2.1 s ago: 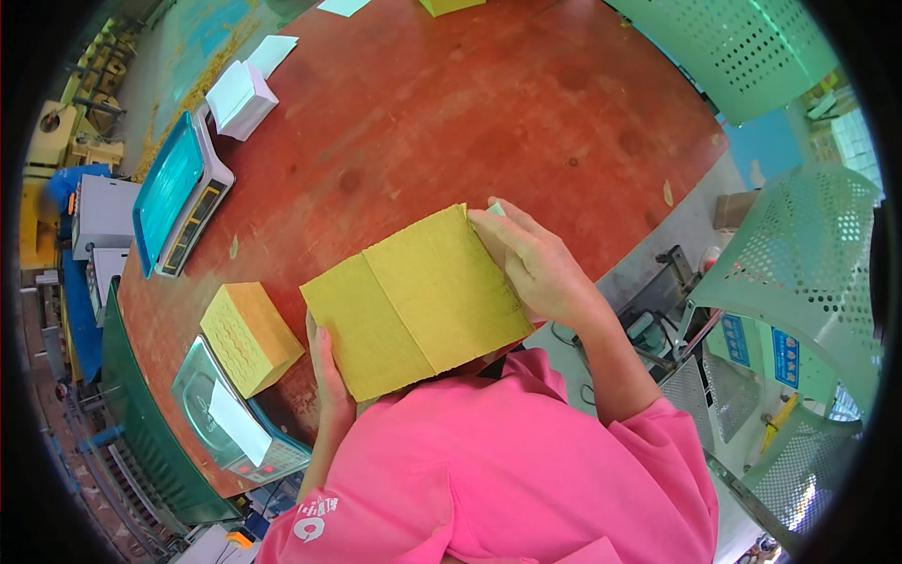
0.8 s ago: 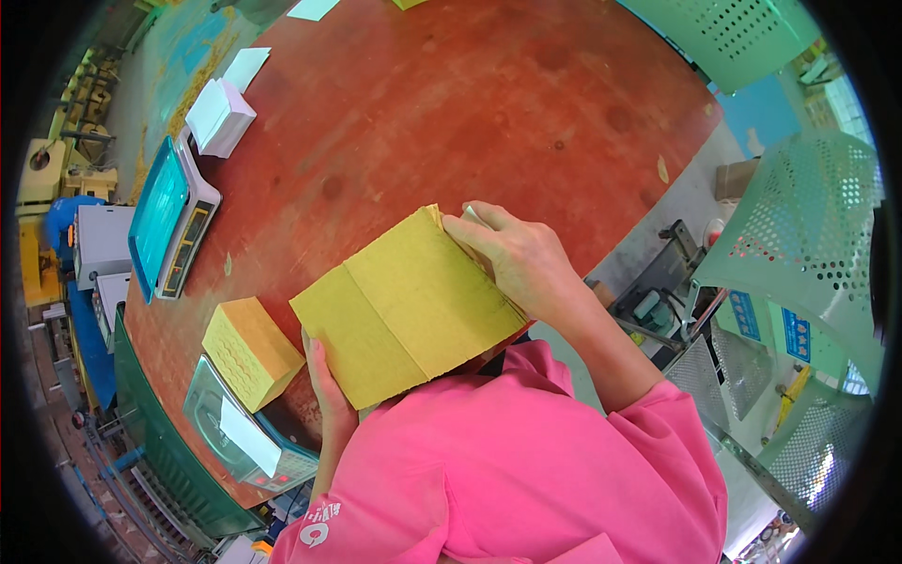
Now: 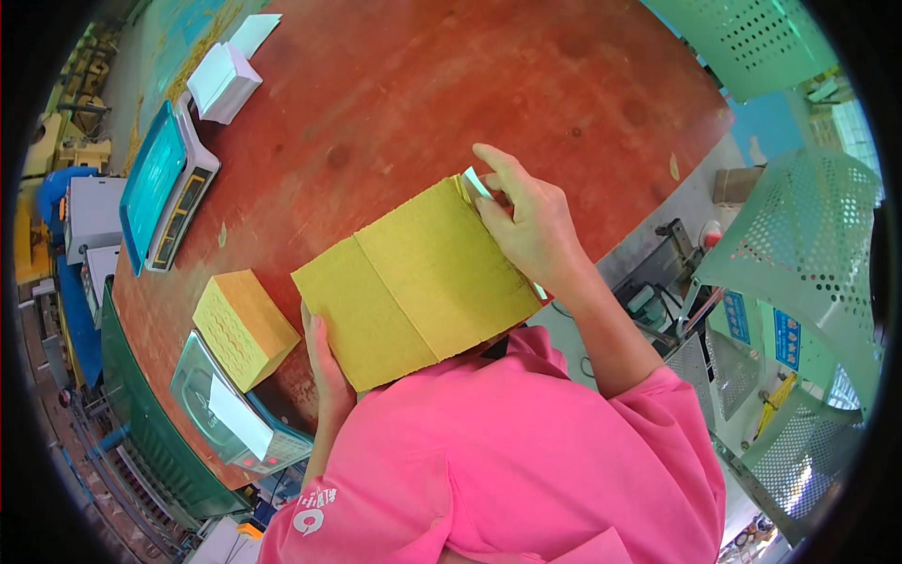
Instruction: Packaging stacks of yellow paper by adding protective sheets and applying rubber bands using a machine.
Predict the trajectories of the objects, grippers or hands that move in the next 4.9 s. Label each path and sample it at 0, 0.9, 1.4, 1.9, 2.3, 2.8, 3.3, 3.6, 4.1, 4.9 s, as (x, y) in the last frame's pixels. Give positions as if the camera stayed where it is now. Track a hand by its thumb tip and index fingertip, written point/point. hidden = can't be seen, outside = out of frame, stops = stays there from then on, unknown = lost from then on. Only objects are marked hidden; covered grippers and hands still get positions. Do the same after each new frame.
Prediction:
stack of yellow paper: (414, 285) (413, 286) (407, 287) (405, 301) (408, 294) (424, 266) (441, 261) (444, 252) (486, 250) (683, 445)
white protective sheet: (489, 204) (501, 249) (470, 218) hidden hidden hidden hidden hidden hidden hidden
left hand: (314, 317)/(325, 287) (312, 318)/(324, 291) (302, 316)/(329, 290) (308, 323)/(324, 294) (318, 308)/(344, 280) (393, 339)/(326, 282) (425, 328)/(382, 288) (421, 336)/(342, 283) (447, 323)/(431, 291) (693, 434)/(685, 418)
right hand: (486, 199)/(482, 155) (484, 194)/(468, 183) (472, 227)/(458, 199) (487, 242)/(473, 214) (484, 240)/(466, 210) (534, 216)/(518, 181) (546, 230)/(524, 196) (557, 209)/(531, 176) (585, 256)/(564, 225) (703, 456)/(698, 442)

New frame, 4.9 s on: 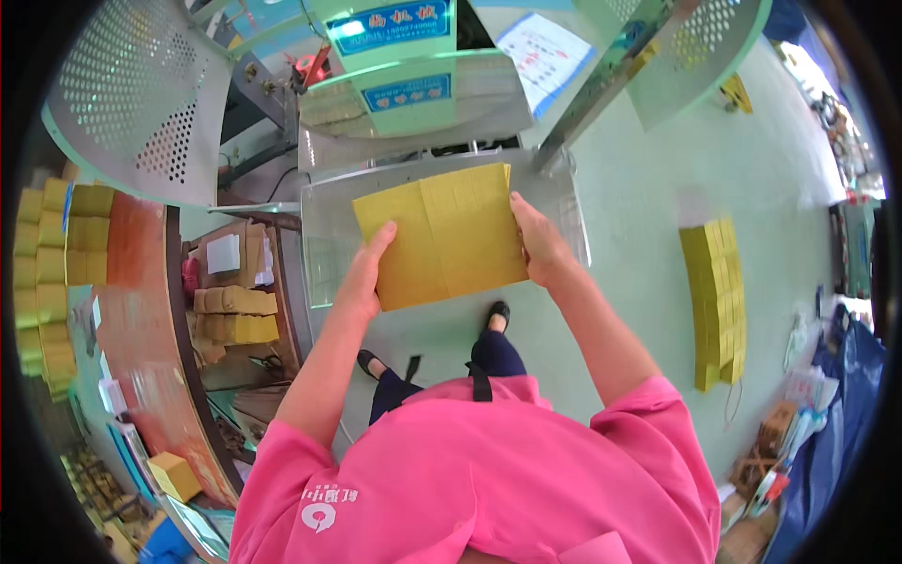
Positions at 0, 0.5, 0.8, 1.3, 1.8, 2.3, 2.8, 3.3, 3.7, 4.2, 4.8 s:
stack of yellow paper: (443, 237) (464, 206) (462, 210) (457, 134) (454, 129) (464, 128) (475, 123) (459, 163) (446, 197) (490, 228) (694, 389)
left hand: (387, 229)/(396, 226) (371, 208)/(398, 208) (393, 211)/(408, 201) (397, 137)/(403, 131) (402, 150)/(401, 138) (418, 139)/(417, 134) (431, 133)/(426, 131) (400, 195)/(397, 190) (344, 217)/(357, 216) (393, 214)/(406, 217) (687, 328)/(680, 335)
right hand: (509, 196)/(486, 199) (535, 185)/(523, 172) (530, 189)/(518, 173) (520, 125)/(512, 111) (514, 125)/(503, 111) (521, 126)/(509, 117) (527, 124)/(511, 118) (504, 176)/(497, 161) (514, 177)/(507, 169) (508, 218)/(514, 198) (694, 396)/(688, 380)

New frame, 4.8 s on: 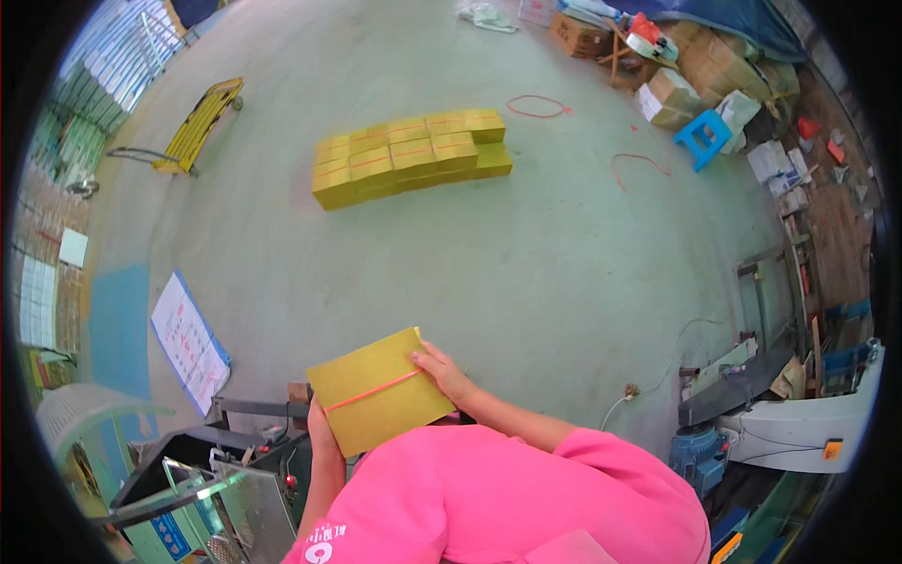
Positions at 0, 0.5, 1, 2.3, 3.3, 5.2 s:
stack of yellow paper: (381, 391) (477, 197) (525, 126) (490, 141) (493, 127) hidden
left hand: (318, 390)/(334, 382) (431, 174)/(445, 182) (490, 123)/(499, 133) (474, 169)/(475, 173) (599, 278)/(604, 277) outside
right hand: (410, 358)/(403, 344) (512, 194)/(502, 199) (548, 126)/(544, 134) (508, 143)/(507, 153) (536, 167)/(541, 173) outside

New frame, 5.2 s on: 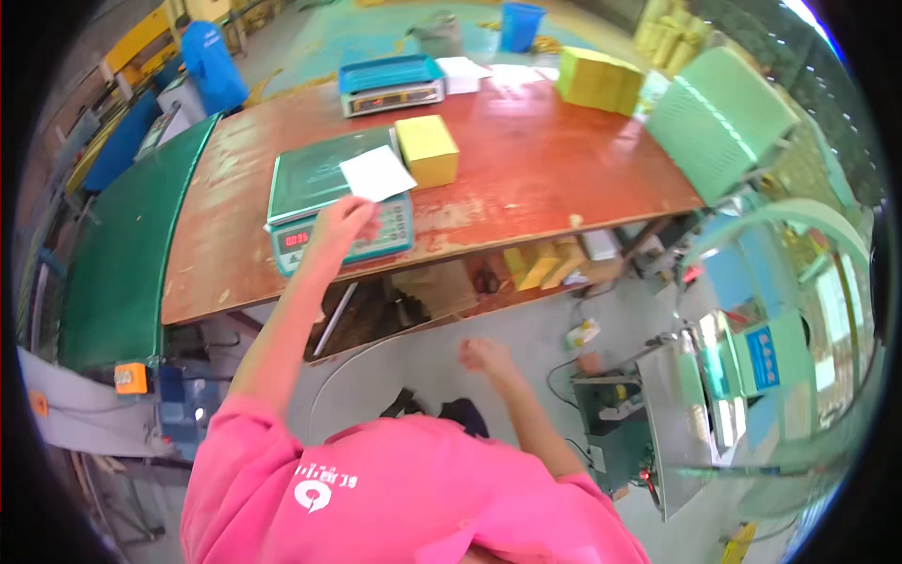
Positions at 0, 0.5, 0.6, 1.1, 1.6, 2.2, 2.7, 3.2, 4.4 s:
left hand: (375, 214)/(381, 219) (376, 174)/(375, 182) (375, 172)/(373, 182) (370, 161)/(369, 179) (372, 172)/(373, 179) (367, 172)/(366, 174) (375, 166)/(366, 171) (373, 169)/(365, 171) (361, 175)/(334, 156)
right hand: (471, 355)/(465, 359) (411, 192)/(402, 194) (405, 187)/(397, 188) (388, 175)/(387, 176) (388, 171)/(385, 166) (389, 168)/(380, 161) (386, 169)/(376, 166) (386, 167)/(376, 164) (387, 168)/(395, 172)

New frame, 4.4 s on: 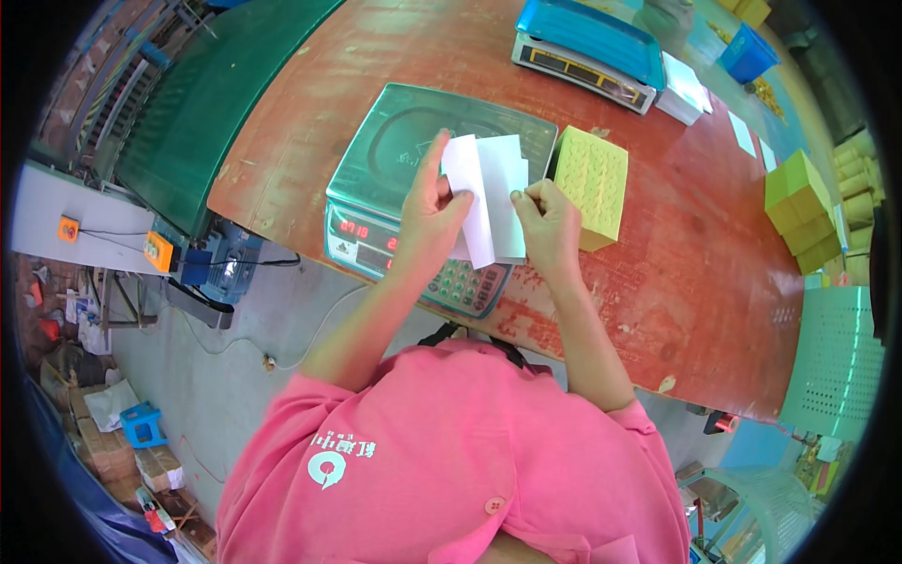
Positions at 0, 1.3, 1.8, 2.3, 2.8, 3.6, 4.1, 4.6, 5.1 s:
stack of yellow paper: (792, 190) (792, 190) (792, 190) (792, 190) (792, 190) (776, 228) (731, 342) (691, 372) (671, 329)
white protective sheet: (468, 200) (787, 173) (801, 152) (792, 156) (792, 153) (781, 208) (744, 329) (689, 352) hidden
white protective sheet: (505, 197) (753, 289) (758, 285) (758, 289) (761, 287) (753, 277) (673, 412) (671, 416) (713, 366)
left hand: (469, 198)/(448, 142) (801, 164)/(799, 153) (802, 143)/(800, 142) (797, 149)/(792, 141) (804, 140)/(796, 122) (799, 201)/(789, 194) (775, 322)/(771, 310) (728, 338)/(731, 329) (659, 265)/(668, 262)
right hand: (518, 196)/(526, 205) (763, 307)/(762, 305) (768, 297)/(768, 296) (765, 299)/(767, 297) (770, 289)/(771, 287) (763, 289)/(763, 288) (677, 421)/(679, 410) (674, 433)/(676, 428) (713, 376)/(712, 367)

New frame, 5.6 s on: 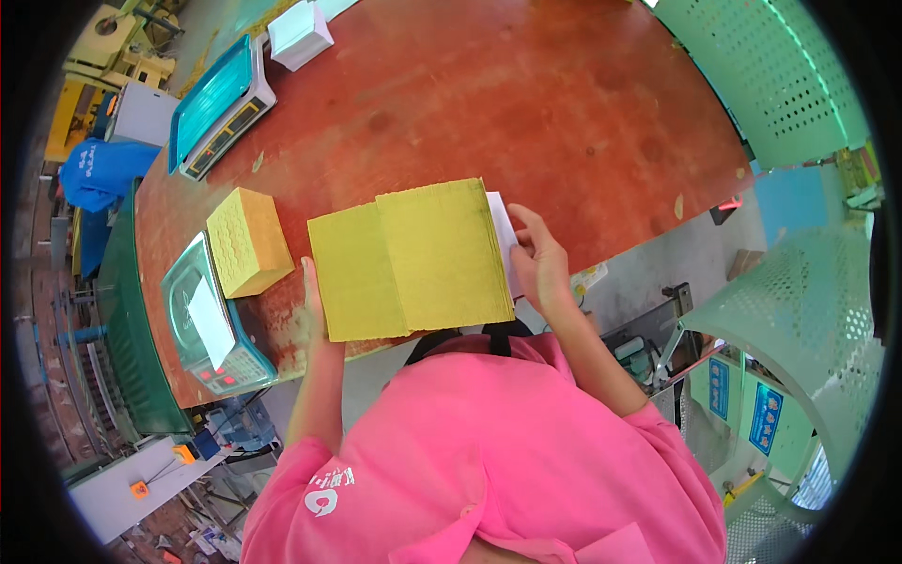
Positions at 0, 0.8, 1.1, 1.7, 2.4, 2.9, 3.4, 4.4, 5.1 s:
stack of yellow paper: (410, 261) (419, 263) (416, 264) (482, 304) (656, 478) (652, 484) (670, 492) (668, 485) (655, 487)
white protective sheet: (503, 240) (503, 200) hidden hidden hidden hidden hidden hidden hidden
left hand: (303, 259)/(345, 238) (310, 263)/(349, 248) (316, 258)/(357, 248) (389, 264)/(427, 260) (623, 466)/(647, 453) (622, 487)/(643, 473) (644, 486)/(669, 475) (642, 484)/(665, 468) (659, 479)/(656, 462)
right hand: (511, 250)/(512, 215) (507, 249)/(505, 234) (496, 236)/(492, 219) (561, 336)/(567, 309) (656, 509)/(666, 503) (650, 514)/(658, 508) (649, 528)/(656, 528) (661, 541)/(674, 539) (657, 513)/(654, 511)

